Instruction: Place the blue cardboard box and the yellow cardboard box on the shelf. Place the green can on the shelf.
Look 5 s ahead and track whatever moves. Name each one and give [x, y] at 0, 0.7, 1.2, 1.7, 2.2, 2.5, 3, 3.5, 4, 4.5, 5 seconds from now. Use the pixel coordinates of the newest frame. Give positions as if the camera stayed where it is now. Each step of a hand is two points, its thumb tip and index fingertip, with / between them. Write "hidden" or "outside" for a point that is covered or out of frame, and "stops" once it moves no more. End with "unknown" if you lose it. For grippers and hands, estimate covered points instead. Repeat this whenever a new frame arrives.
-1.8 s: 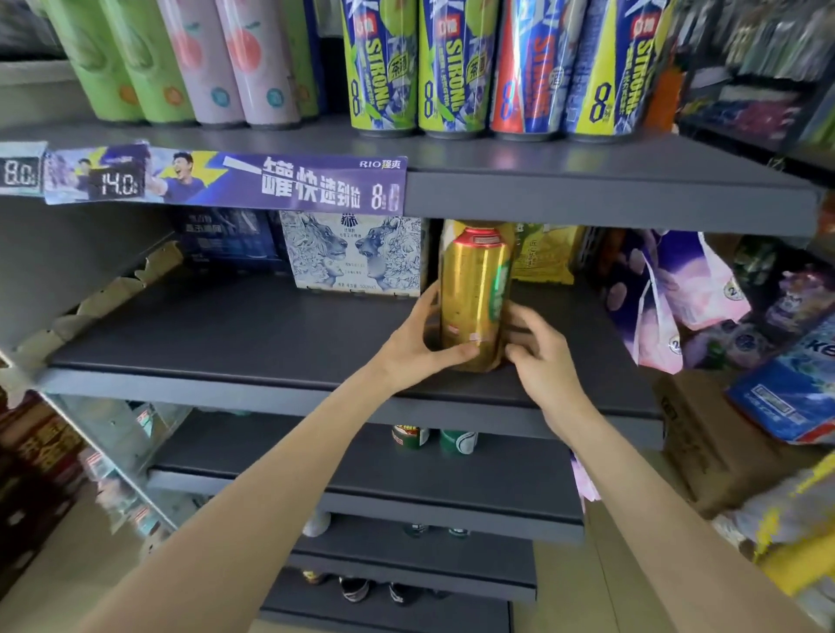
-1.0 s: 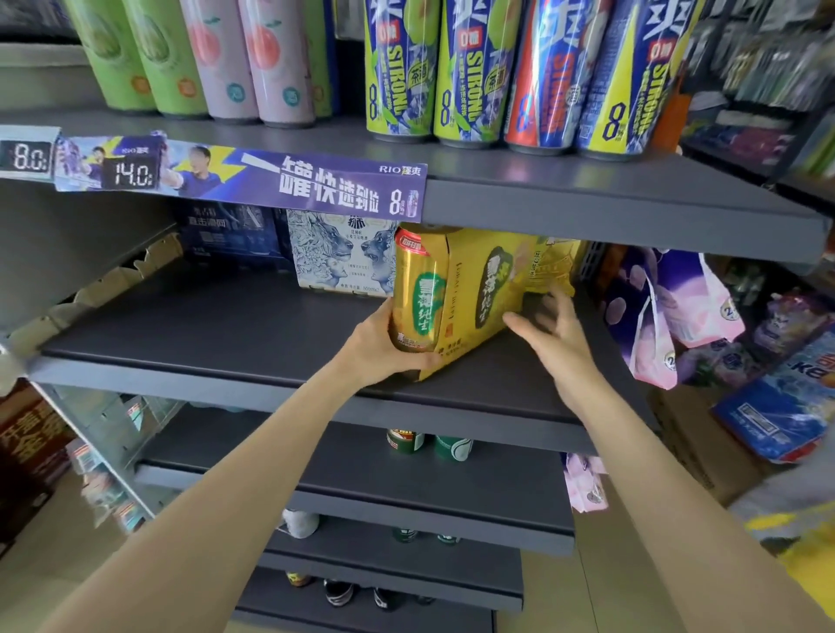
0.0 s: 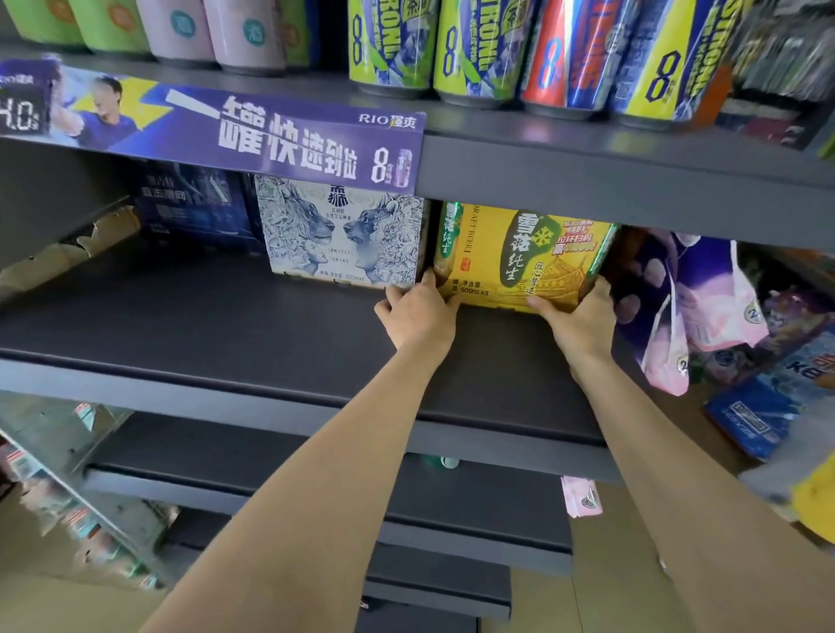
yellow cardboard beer box: [524, 258] [505, 265] stops
tall green Tsingtao can with red rim: [391, 444] [391, 444] [391, 444] [397, 408] [349, 422] [321, 422] [319, 428] [320, 430] [316, 466] stops
tall green Snow beer can: [444, 454] [444, 454] [444, 454] [458, 414] [426, 430] [398, 421] [380, 397] [388, 412] [467, 416] [463, 414] [423, 402]
tall green Tsingtao can with red rim: hidden hidden hidden [440, 371] [440, 371] [440, 371] [440, 371] [440, 371] [434, 383] [420, 381] [387, 377]
left hand: [454, 288]/[426, 267] [415, 356]/[420, 340] [336, 484]/[331, 441] [398, 454]/[387, 408] [367, 451]/[342, 399] [345, 439]/[315, 398] [343, 424]/[311, 399] [349, 420]/[311, 382] [428, 424]/[402, 387] [418, 434]/[393, 403] [378, 430]/[340, 391]
right hand: [528, 295]/[589, 272] [505, 352]/[539, 307] [408, 518]/[448, 472] [425, 451]/[461, 422] [394, 479]/[444, 424] [374, 461]/[409, 432] [361, 436]/[402, 408] [364, 445]/[404, 424] [436, 450]/[486, 421] [438, 452]/[477, 421] [404, 436]/[442, 406]

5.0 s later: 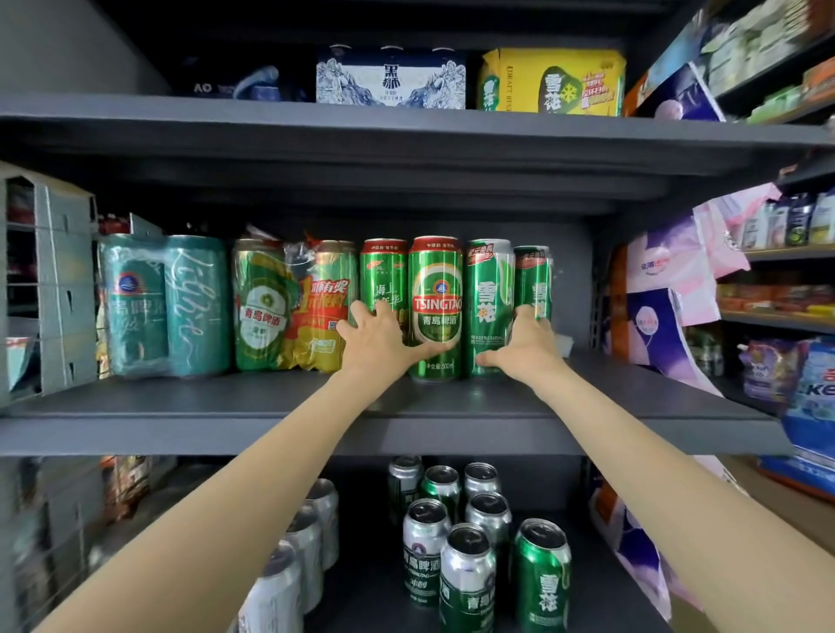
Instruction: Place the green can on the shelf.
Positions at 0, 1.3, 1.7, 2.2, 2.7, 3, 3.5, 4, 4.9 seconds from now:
tall green Snow beer can: [489, 307] [482, 291] stops
tall green Snow beer can: [532, 287] [532, 287] [532, 287] [532, 287] [532, 287] [532, 287] [532, 287] [532, 287] [528, 305]
left hand: [442, 342]/[383, 319] [389, 290]/[364, 274] [392, 252]/[385, 228] [393, 222]/[392, 220] [398, 208]/[373, 242] [412, 265]/[359, 243] [402, 351]/[365, 331] [403, 355]/[363, 356] [431, 320]/[412, 334]
right hand: [475, 356]/[512, 315] [423, 338]/[474, 317] [423, 337]/[475, 309] [423, 337]/[473, 314] [416, 330]/[463, 304] [421, 332]/[461, 299] [429, 347]/[462, 326] [424, 350]/[453, 327] [514, 323]/[550, 304]

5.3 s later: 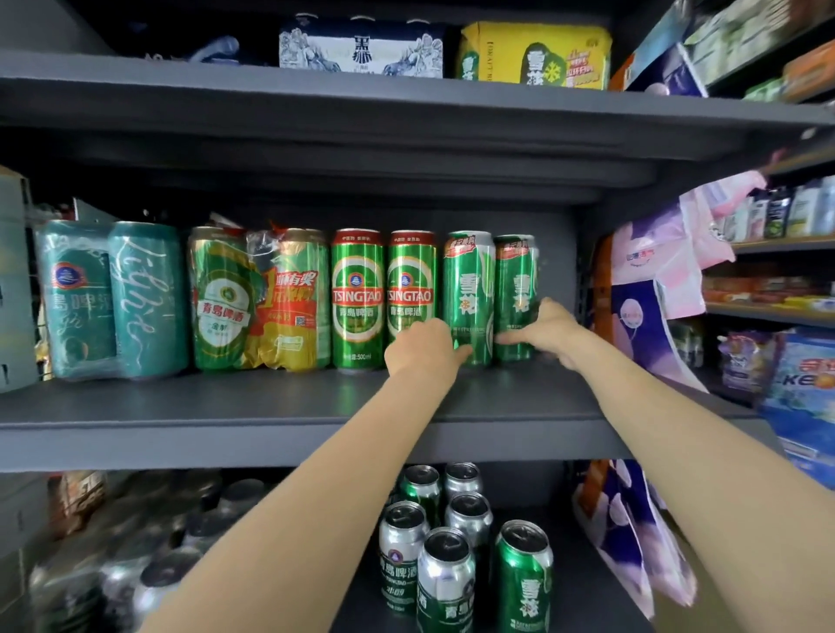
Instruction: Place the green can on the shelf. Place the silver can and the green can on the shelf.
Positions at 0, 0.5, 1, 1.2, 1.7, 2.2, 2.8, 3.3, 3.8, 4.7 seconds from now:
tall green Snow beer can: [515, 298] [520, 300] [521, 301] [525, 293] [511, 319] stops
shrink-wrapped pack of white cans: [209, 557] [209, 557] [209, 557] [209, 557] [209, 557] [209, 557] outside outside [204, 586] [254, 555]
shrink-wrapped pack of silver-green cans: [163, 548] [163, 548] [163, 548] [163, 548] [163, 548] [163, 548] [163, 548] [107, 568] [166, 543] [174, 544]
small silver and green can: [403, 555] [403, 555] [403, 555] [403, 555] [403, 555] [405, 554] [367, 571] [367, 571] [367, 571] [364, 578]
left hand: [469, 344]/[435, 350] [471, 348]/[438, 357] [465, 348]/[435, 358] [458, 367]/[433, 365] [391, 621]/[408, 560] [413, 575]/[412, 511] [289, 584]/[289, 530] [139, 624]/[130, 532] [191, 581]/[178, 521] [309, 578]/[308, 504]
right hand: [492, 338]/[540, 304] [502, 339]/[551, 301] [494, 342]/[549, 307] [505, 348]/[549, 303] [469, 613]/[471, 538] [450, 602]/[443, 544] [364, 607]/[383, 526] outside/[224, 549] [254, 599]/[280, 533] [362, 595]/[363, 523]

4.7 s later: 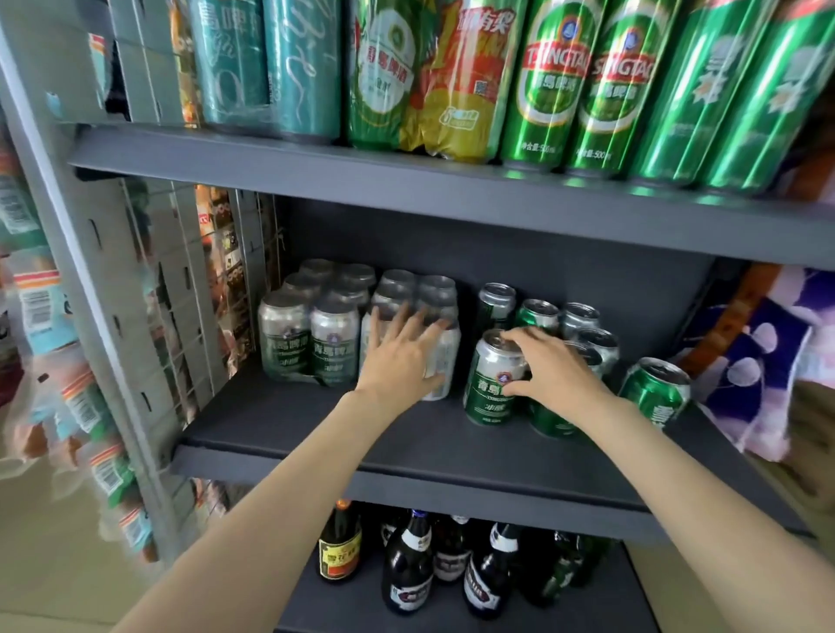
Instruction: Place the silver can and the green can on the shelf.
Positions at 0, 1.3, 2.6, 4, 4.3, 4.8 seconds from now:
small silver and green can: [494, 377] [492, 357] [483, 348] [486, 314] stops
small silver and green can: [561, 398] [561, 398] [566, 387] [479, 373] [481, 366] [485, 366]
small green Snow beer can: [536, 317] [542, 331] [547, 332] [547, 332] [547, 332] [537, 338]
left hand: [446, 367]/[446, 307] [515, 344]/[500, 308] [480, 332]/[490, 297] [437, 390]/[443, 329] [437, 388]/[443, 327] [491, 372]/[483, 312]
right hand: [498, 388]/[499, 333] [533, 317]/[532, 291] [570, 373]/[566, 345] [472, 365]/[496, 336] [476, 364]/[496, 330] [551, 332]/[536, 300]

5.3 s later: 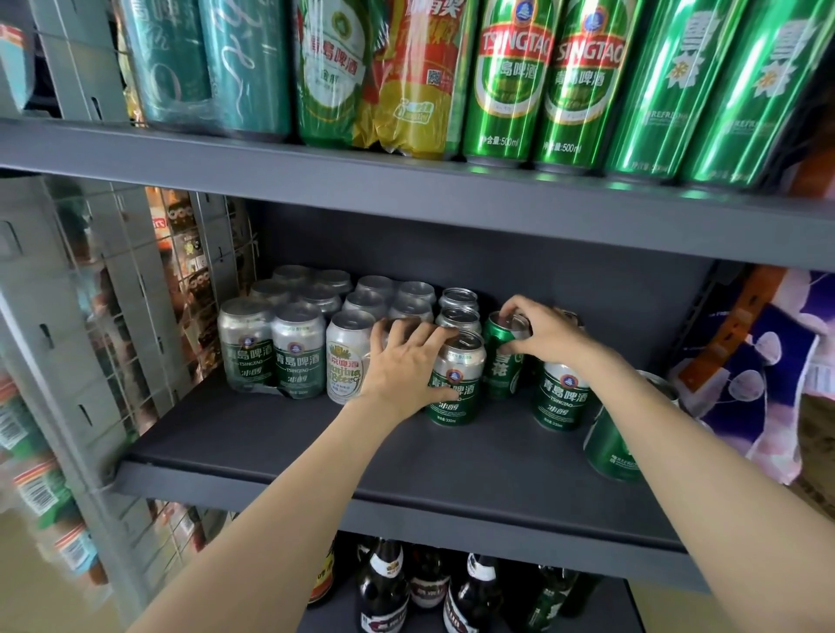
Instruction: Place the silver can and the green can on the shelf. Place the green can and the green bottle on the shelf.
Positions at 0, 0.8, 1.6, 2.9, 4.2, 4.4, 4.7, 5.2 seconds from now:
small silver and green can: [562, 389] [571, 385] [569, 394] [512, 392] [512, 392] [509, 391] [507, 381] [511, 382]
small silver and green can: [565, 317] [565, 317] [565, 317] [565, 317] [510, 337] [509, 328] stops
small green Snow beer can: [504, 355] [507, 354] [507, 354] [599, 393] [648, 403] stops
small green Snow beer can: [618, 439] [618, 439] [618, 439] [618, 439] [618, 439] [618, 439] [618, 439] [640, 433]
left hand: [460, 385]/[452, 321] [462, 381]/[453, 320] [457, 369]/[451, 320] [461, 372]/[454, 322] [464, 369]/[453, 319] [463, 369]/[454, 320] [459, 367]/[453, 320] [464, 376]/[455, 324]
right hand: [498, 351]/[499, 320] [562, 376]/[570, 347] [557, 394]/[572, 356] [575, 363]/[592, 350] [501, 352]/[502, 322] [503, 406]/[508, 321] [497, 395]/[508, 315] [610, 427]/[612, 363]

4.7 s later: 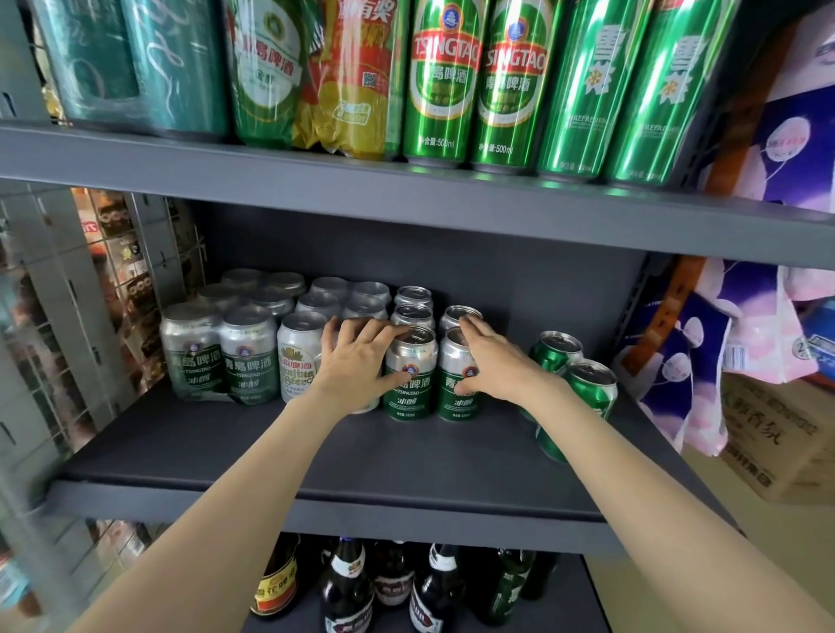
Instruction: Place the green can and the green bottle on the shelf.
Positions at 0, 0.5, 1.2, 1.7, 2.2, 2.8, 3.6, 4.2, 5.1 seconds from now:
small green Snow beer can: [553, 356] [553, 356] [553, 356] [572, 383] [587, 400] [565, 379] [570, 387] [563, 389] [563, 389]
small green Snow beer can: [578, 407] [577, 415] [514, 384] stops
left hand: [413, 363]/[405, 317] [418, 371]/[408, 322] [415, 365]/[403, 319] [415, 364]/[406, 318] [417, 372]/[413, 308] [433, 414]/[466, 345] [431, 387]/[474, 328] [411, 422]/[462, 338] [403, 608]/[427, 579]
right hand: [451, 389]/[460, 311] [555, 413]/[555, 352] [507, 388]/[502, 332] [552, 375]/[549, 337] [575, 388]/[554, 342] [511, 397]/[520, 354] [570, 377]/[563, 342] [529, 378]/[512, 323] [546, 589]/[534, 559]

